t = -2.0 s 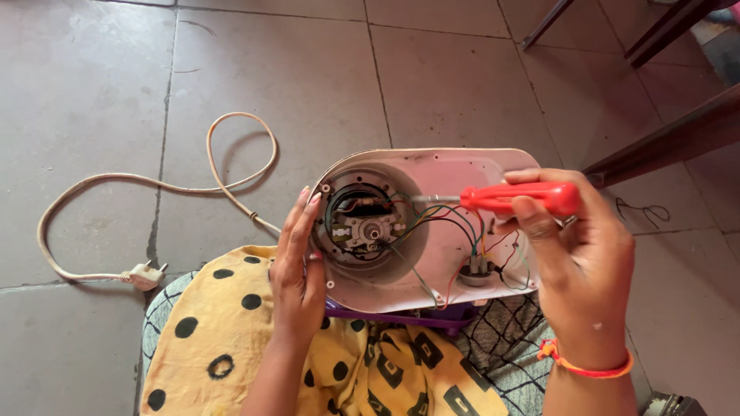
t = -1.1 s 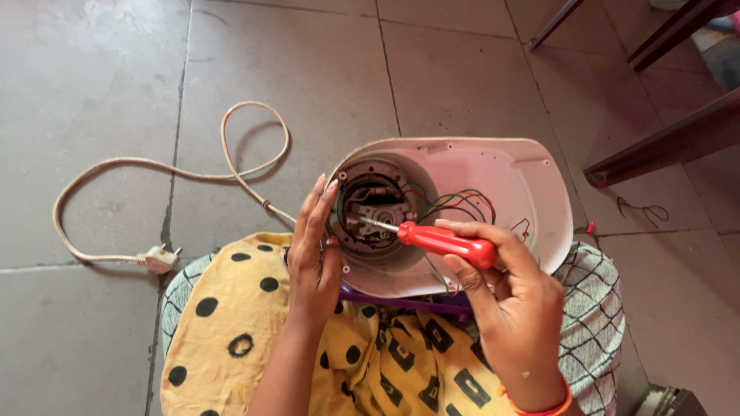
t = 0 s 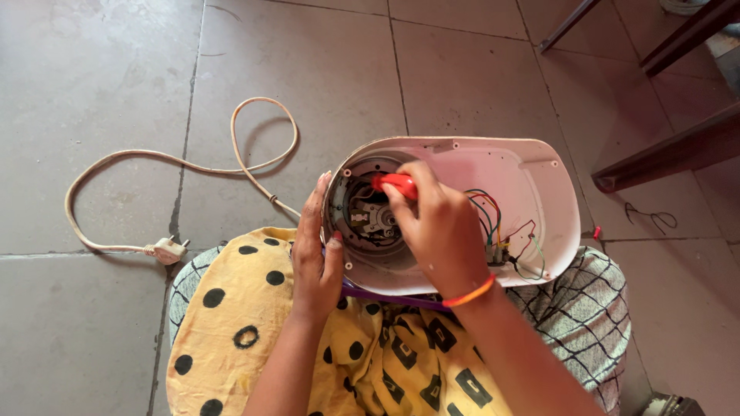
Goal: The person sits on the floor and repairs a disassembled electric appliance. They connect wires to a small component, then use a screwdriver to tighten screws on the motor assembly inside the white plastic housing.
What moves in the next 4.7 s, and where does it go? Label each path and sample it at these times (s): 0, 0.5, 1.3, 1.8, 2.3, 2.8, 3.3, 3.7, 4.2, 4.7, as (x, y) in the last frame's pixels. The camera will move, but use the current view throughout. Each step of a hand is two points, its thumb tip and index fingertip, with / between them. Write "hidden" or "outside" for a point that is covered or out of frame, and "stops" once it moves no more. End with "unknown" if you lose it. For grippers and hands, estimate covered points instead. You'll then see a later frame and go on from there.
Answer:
red-handled screwdriver: (393, 184) (383, 182) (370, 179) (403, 194) (441, 210) (408, 200) (399, 192) (403, 189) (399, 190) (376, 168)
left hand: (335, 237)/(322, 180) (339, 244)/(325, 181) (334, 250)/(323, 182) (331, 257)/(320, 190) (331, 269)/(319, 199) (336, 264)/(324, 194) (339, 256)/(326, 190) stops
right hand: (388, 189)/(404, 178) (370, 163)/(395, 162) (374, 184)/(389, 178) (395, 198)/(393, 191) (462, 202)/(461, 202) (404, 199)/(423, 195) (388, 186)/(408, 181) (389, 183)/(408, 179) (384, 184)/(404, 179) (368, 175)/(400, 168)

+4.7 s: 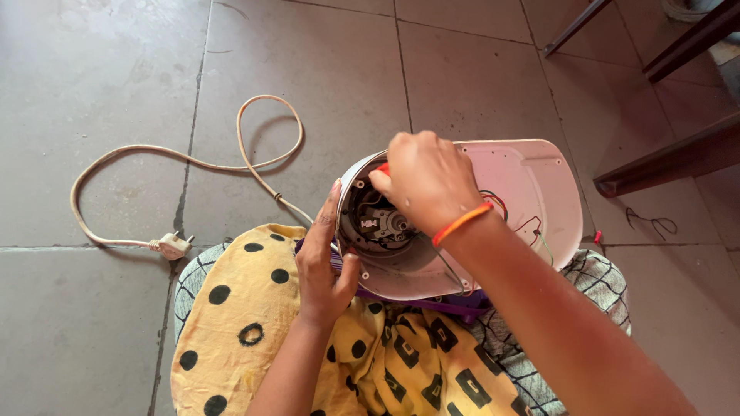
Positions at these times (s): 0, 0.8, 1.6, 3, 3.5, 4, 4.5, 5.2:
red-handled screwdriver: (383, 169) (379, 182) hidden (383, 183) (371, 193) hidden hidden (393, 190)
left hand: (349, 252)/(334, 188) (351, 255)/(337, 189) (342, 252)/(331, 185) (340, 258)/(330, 189) (340, 256)/(331, 185) (332, 252)/(326, 186) (332, 253)/(326, 187) (339, 254)/(331, 186)
right hand: (375, 175)/(407, 169) (380, 190)/(395, 181) (395, 208)/(393, 198) (382, 184)/(397, 173) (358, 205)/(384, 185) (367, 198)/(370, 186) (357, 232)/(349, 214) (395, 185)/(415, 187)

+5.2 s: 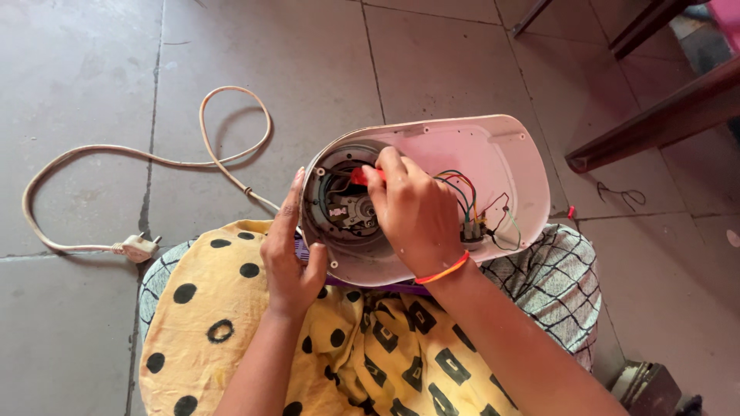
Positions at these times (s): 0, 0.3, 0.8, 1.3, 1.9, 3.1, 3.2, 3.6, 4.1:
red-handled screwdriver: (362, 176) (360, 171) (359, 179) (359, 175) (359, 170) (365, 193) (366, 189) (370, 197) (367, 189)
right hand: (364, 170)/(384, 171) (374, 180)/(369, 164) (363, 170)/(379, 168) (348, 172)/(344, 143) (375, 170)/(368, 147) (355, 183)/(375, 181) (353, 180)/(376, 172) (353, 197)/(380, 189) (365, 199)/(380, 181)

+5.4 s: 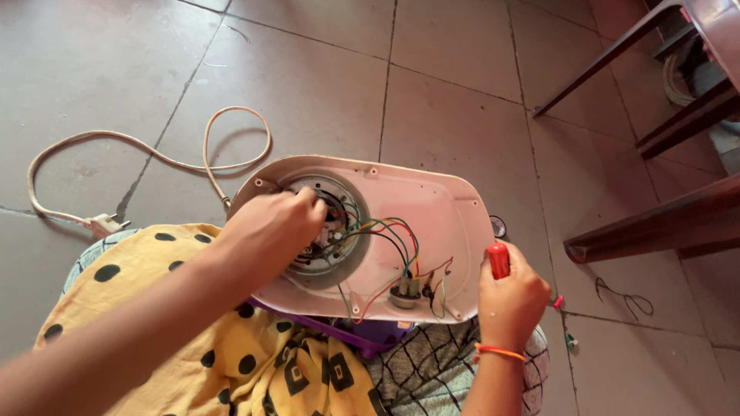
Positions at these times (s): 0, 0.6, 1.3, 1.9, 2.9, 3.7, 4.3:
red-handled screwdriver: (498, 263) (487, 263) (487, 262) (486, 262) (503, 261) (325, 218) (312, 218)
white plastic appliance housing with motor: (368, 239) (348, 239) (348, 238) (347, 239) (360, 235) (376, 241) (374, 241)
left hand: (295, 230)/(301, 219) (291, 203)/(294, 205) (293, 199)/(290, 203) (289, 200)/(288, 203) (243, 220)/(240, 171) (259, 230)/(265, 188) (257, 229)/(264, 186)
right hand: (488, 254)/(499, 243) (482, 257)/(491, 241) (481, 257)/(490, 241) (480, 256)/(489, 241) (496, 252)/(508, 245) (323, 218)/(338, 205) (302, 221)/(321, 207)

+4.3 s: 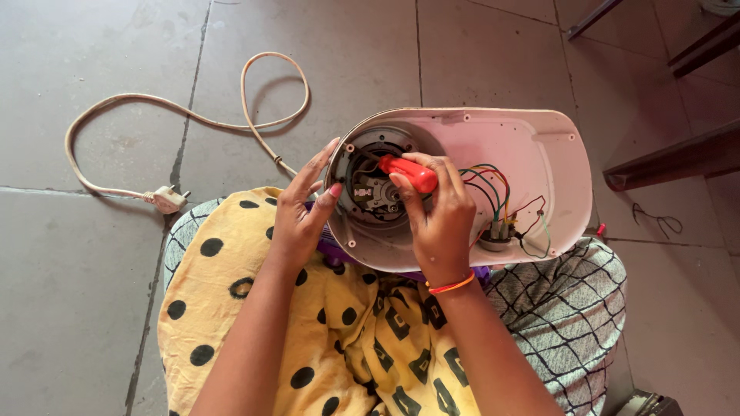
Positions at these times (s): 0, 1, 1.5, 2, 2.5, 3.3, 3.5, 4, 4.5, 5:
red-handled screwdriver: (402, 171) (376, 167) (362, 165) (380, 160) (390, 155) (390, 154) (389, 153) (381, 150) (383, 158) (395, 154)
white plastic appliance housing with motor: (458, 188) (450, 192) (443, 191) (437, 190) (454, 192) stops
left hand: (339, 186)/(333, 141) (327, 189)/(324, 146) (322, 189)/(319, 148) (315, 191)/(312, 154) (327, 192)/(324, 149) stops
right hand: (394, 175)/(409, 158) (354, 159)/(380, 159) (356, 178)/(359, 158) (378, 169)/(376, 157) (397, 153)/(413, 151) (399, 163)/(394, 149) (384, 160)/(398, 125) (384, 156)/(386, 133) (387, 163)/(389, 153) (400, 143)/(420, 147)

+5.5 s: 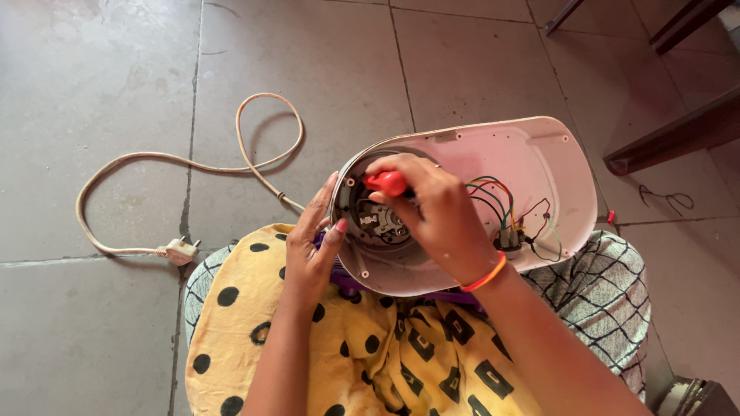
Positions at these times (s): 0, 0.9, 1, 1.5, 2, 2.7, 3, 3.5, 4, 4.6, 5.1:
red-handled screwdriver: (385, 183) (382, 202) (372, 205) (384, 206) (385, 204) (382, 203) (381, 203) (374, 209) (449, 207) (274, 249) (296, 272)
left hand: (343, 222)/(331, 178) (342, 222)/(332, 180) (342, 221)/(331, 180) (346, 226)/(336, 180) (344, 227)/(335, 181) (343, 225)/(334, 179) (344, 226)/(334, 181) (343, 225)/(327, 176) (354, 258)/(353, 211) (346, 245)/(349, 213) (338, 230)/(356, 214)
right hand: (377, 192)/(379, 171) (392, 212)/(383, 191) (385, 213)/(378, 197) (359, 223)/(360, 197) (358, 227)/(358, 195) (357, 226)/(359, 197) (356, 225)/(360, 197) (387, 214)/(374, 195) (389, 211)/(392, 168) (295, 237)/(303, 217) (364, 182)/(371, 178)

